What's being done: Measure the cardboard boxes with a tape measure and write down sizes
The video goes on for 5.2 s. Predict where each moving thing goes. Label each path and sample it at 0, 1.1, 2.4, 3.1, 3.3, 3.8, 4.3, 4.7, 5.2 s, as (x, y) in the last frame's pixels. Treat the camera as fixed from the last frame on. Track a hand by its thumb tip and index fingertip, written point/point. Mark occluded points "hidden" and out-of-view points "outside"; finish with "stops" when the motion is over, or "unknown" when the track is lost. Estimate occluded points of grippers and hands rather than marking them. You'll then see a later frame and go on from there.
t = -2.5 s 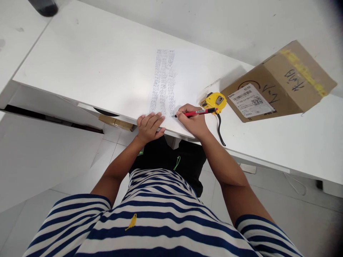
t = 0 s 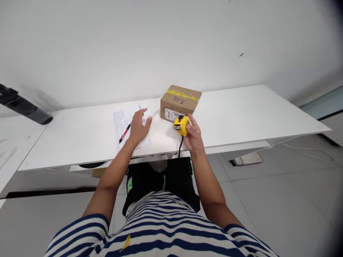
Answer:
yellow tape measure: (182, 125) (190, 146) (219, 101) (203, 106) stops
cardboard box with yellow tape: (180, 104) (172, 124) stops
left hand: (151, 117)/(147, 109) (174, 154)/(171, 160) (140, 114)/(137, 124) (157, 118)/(148, 129) stops
right hand: (186, 124)/(187, 113) (185, 159)/(206, 138) (214, 100)/(232, 90) (203, 104)/(208, 99) stops

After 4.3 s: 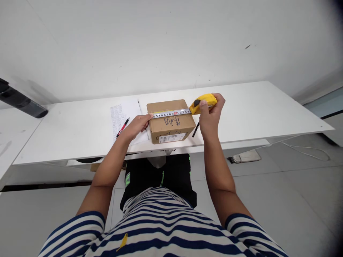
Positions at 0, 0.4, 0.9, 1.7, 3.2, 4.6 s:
yellow tape measure: (204, 104) (203, 103) (203, 104) (203, 103) (179, 142) (175, 134)
left hand: (153, 114)/(144, 125) (154, 114)/(144, 125) (153, 114)/(144, 124) (152, 114)/(144, 125) (170, 87)/(165, 93) (174, 101)/(166, 106)
right hand: (203, 102)/(210, 95) (203, 103)/(210, 95) (203, 101)/(210, 94) (203, 102)/(210, 95) (167, 153)/(194, 137) (161, 138)/(179, 123)

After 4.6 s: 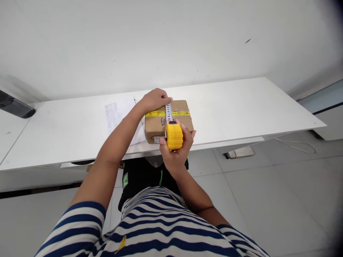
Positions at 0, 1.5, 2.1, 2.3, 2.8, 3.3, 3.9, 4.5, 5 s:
yellow tape measure: (174, 136) (212, 136) (173, 166) (167, 170) (223, 113) (201, 110) (201, 110) (151, 187) (147, 144)
cardboard box with yellow tape: (168, 120) (168, 120) (168, 120) (168, 120) (168, 120) (168, 120) (168, 120) (168, 120) (181, 117)
left hand: (172, 100)/(163, 105) (139, 133)/(139, 126) (149, 161)/(156, 159) (150, 160)/(152, 164) (124, 117)/(119, 127) (145, 115)/(137, 124) (147, 112)/(139, 121) (129, 177)/(136, 175) (118, 142)/(113, 137)
right hand: (160, 140)/(178, 125) (224, 139)/(209, 128) (170, 175)/(179, 153) (163, 177)/(166, 159) (219, 124)/(234, 101) (197, 119)/(204, 99) (198, 118)/(205, 99) unknown

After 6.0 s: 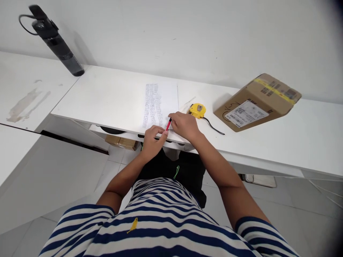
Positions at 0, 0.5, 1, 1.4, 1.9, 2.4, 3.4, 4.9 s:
red and black pen: (168, 126) (173, 125) (175, 122) (174, 122) (174, 122) (173, 122) (173, 122) (167, 111)
left hand: (167, 131)/(165, 135) (158, 135)/(154, 127) (159, 136)/(154, 128) (159, 136)/(154, 128) (158, 136)/(154, 128) (159, 136)/(154, 128) (157, 135)/(152, 127) (155, 123)/(144, 111)
right hand: (174, 121)/(169, 118) (160, 123)/(161, 120) (163, 125)/(165, 127) (163, 125)/(164, 128) (163, 125)/(165, 127) (164, 125)/(166, 128) (164, 124)/(166, 127) (188, 110)/(196, 105)

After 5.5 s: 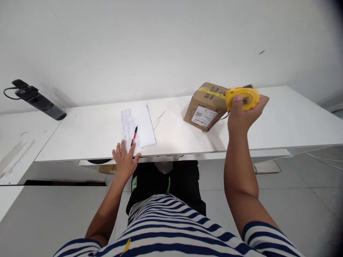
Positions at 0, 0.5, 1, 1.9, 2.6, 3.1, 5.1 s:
yellow tape measure: (242, 99) (238, 102) (207, 118) (224, 111) (217, 110) (226, 111) hidden
cardboard box with yellow tape: (206, 106) (204, 108) (180, 128) (180, 132) (180, 132) (180, 132) (174, 131)
left hand: (139, 153)/(134, 143) (167, 119)/(163, 110) (164, 129)/(166, 122) (152, 134)/(146, 144) (166, 122)/(155, 133) (160, 117)/(154, 127) (168, 141)/(170, 122)
right hand: (240, 96)/(250, 100) (241, 97)/(235, 95) (208, 112)/(205, 112) (218, 120)/(235, 97) (208, 119)/(215, 99) (212, 119)/(226, 100) unknown

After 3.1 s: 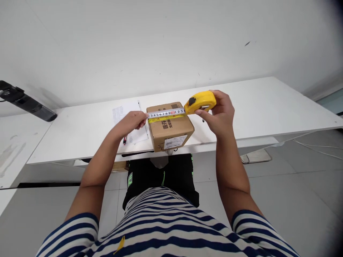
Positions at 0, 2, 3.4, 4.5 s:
yellow tape measure: (200, 102) hidden (183, 133) (207, 109)
cardboard box with yellow tape: (170, 126) (161, 126) (167, 120) (167, 120)
left hand: (147, 113)/(142, 123) (155, 136)/(157, 117) (170, 136)/(164, 139) (159, 115)/(149, 126)

